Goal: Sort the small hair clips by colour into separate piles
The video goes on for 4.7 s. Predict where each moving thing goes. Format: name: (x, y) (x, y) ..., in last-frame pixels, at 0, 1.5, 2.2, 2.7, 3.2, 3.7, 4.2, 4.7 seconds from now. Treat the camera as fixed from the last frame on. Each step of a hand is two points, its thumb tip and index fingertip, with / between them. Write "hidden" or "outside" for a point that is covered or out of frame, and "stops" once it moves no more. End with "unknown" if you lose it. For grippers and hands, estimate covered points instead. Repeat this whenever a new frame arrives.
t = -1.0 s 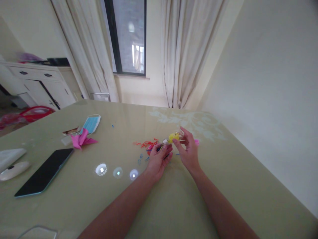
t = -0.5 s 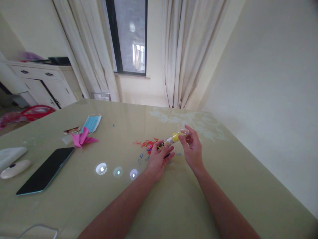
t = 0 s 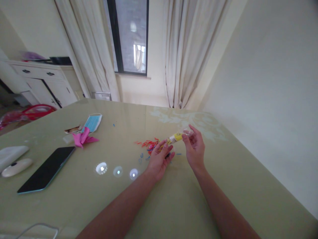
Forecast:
pile of colourful small hair clips: (154, 147) (154, 147) (154, 147) (154, 147) (154, 147) (154, 147) (160, 150) (166, 153)
left hand: (168, 144)/(165, 142) (169, 141)/(171, 142) (176, 144)/(175, 141) (177, 146)/(175, 142) (176, 145)/(176, 144) (176, 146)/(174, 143) (170, 147)/(171, 143) (166, 149)/(169, 143)

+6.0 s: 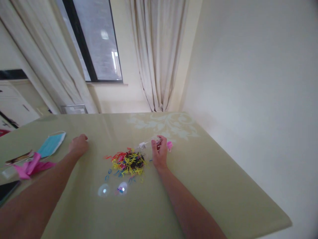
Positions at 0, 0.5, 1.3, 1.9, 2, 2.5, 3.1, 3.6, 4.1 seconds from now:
small clear plastic bottle: (150, 144) (159, 133) (182, 138) stops
pile of colourful small hair clips: (128, 162) (128, 162) (131, 164) (132, 163) (133, 163) (134, 159) (127, 160) (125, 159) (124, 163)
left hand: (86, 141)/(89, 141) (116, 152)/(120, 151) (122, 163)/(126, 156) (142, 178)/(136, 153) (143, 175)/(136, 152) (134, 166)/(139, 157) (130, 171)/(132, 153) (127, 166)/(133, 150) (127, 171)/(132, 154)
right hand: (153, 140)/(157, 137) (161, 135)/(162, 132) (177, 141)/(183, 139) (179, 139)/(190, 137) (174, 139)/(181, 136) (143, 165)/(138, 157) (138, 166)/(140, 149) (136, 161)/(132, 154) (137, 162)/(135, 152)

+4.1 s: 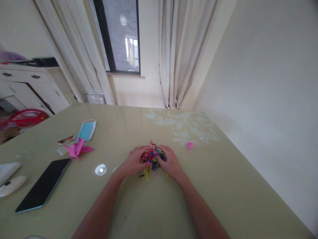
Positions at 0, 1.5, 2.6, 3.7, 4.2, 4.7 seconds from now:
left hand: (149, 163)/(153, 148) (147, 163)/(152, 150) (148, 150)/(152, 146) (149, 156)/(154, 146) (151, 159)/(153, 150) (150, 159)/(156, 148)

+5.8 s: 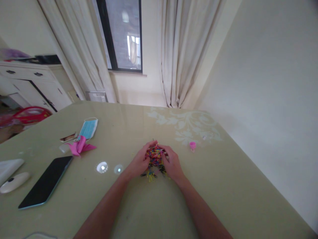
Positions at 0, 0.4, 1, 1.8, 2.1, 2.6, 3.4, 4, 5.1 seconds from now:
left hand: (149, 158)/(157, 142) (153, 170)/(156, 151) (154, 154)/(157, 144) (147, 168)/(155, 153) (153, 164)/(159, 148) (153, 156)/(159, 145) (152, 166)/(154, 149) (151, 158)/(158, 146) (156, 157)/(157, 142)
right hand: (162, 153)/(156, 146) (159, 169)/(157, 150) (158, 152)/(156, 149) (168, 170)/(163, 149) (160, 160)/(155, 151) (160, 153)/(157, 149) (160, 168)/(158, 148) (160, 156)/(155, 151) (159, 152)/(155, 147)

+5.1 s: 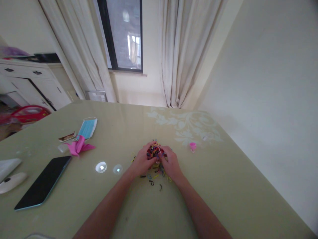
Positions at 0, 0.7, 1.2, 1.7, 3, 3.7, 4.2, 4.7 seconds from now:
pile of colourful small hair clips: (156, 156) (155, 162) (155, 161) (156, 164) (146, 150) (145, 152) (143, 153) (142, 154)
left hand: (156, 157)/(157, 142) (150, 153)/(153, 148) (160, 150)/(161, 145) (157, 187)/(157, 159) (146, 155)/(145, 143) (150, 185)/(147, 157) (141, 171)/(145, 162) (137, 178)/(141, 181)
right hand: (159, 152)/(155, 147) (168, 156)/(165, 145) (166, 153)/(161, 146) (164, 170)/(160, 157) (148, 152)/(146, 150) (155, 144)/(150, 143) (170, 145)/(164, 143) (161, 148)/(158, 149)

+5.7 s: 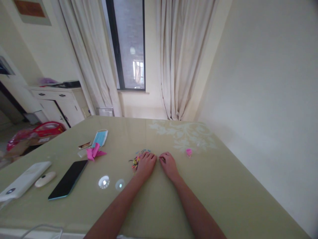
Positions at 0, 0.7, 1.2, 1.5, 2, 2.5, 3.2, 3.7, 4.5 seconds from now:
pile of colourful small hair clips: (141, 160) (143, 158) (143, 158) (143, 158) (143, 158) (139, 160) (133, 159) stops
left hand: (154, 160)/(157, 159) (85, 165)/(63, 166) unknown
right hand: (161, 158)/(158, 159) (161, 159)/(158, 158) (162, 159)/(159, 159) (161, 158)/(160, 159) (161, 157)/(160, 160) (166, 155)/(165, 158) (176, 153)/(173, 157) (174, 155)/(172, 159) (166, 162)/(164, 162)

